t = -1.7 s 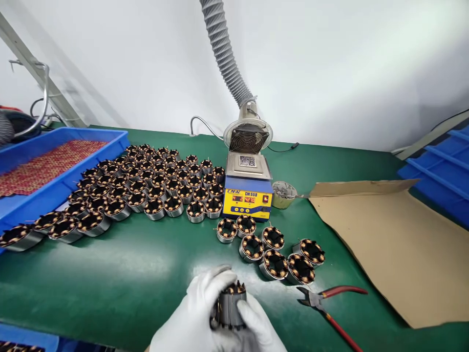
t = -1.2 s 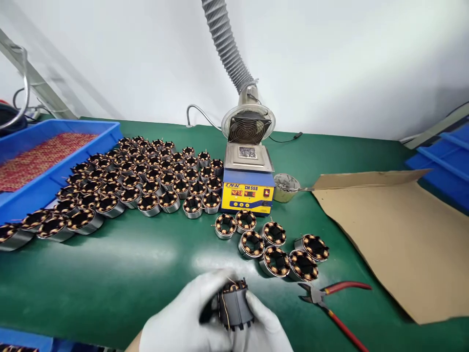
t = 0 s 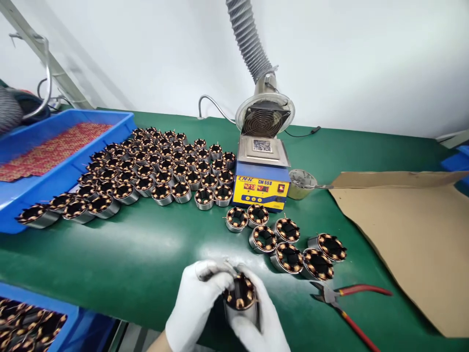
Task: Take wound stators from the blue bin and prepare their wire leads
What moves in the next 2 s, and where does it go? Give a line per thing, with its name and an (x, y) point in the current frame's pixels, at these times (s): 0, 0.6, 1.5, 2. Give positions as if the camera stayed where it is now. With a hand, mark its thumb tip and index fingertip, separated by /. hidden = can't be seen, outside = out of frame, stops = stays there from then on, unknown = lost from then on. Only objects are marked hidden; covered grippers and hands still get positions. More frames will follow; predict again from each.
copper-wound stator: (240, 298) (231, 295) stops
left hand: (226, 273)/(227, 276) (216, 252)/(213, 238) (224, 245)/(225, 244) (223, 264)/(221, 263)
right hand: (231, 312)/(236, 270) (217, 296)/(232, 293) (217, 301)/(231, 294) (221, 301)/(231, 292)

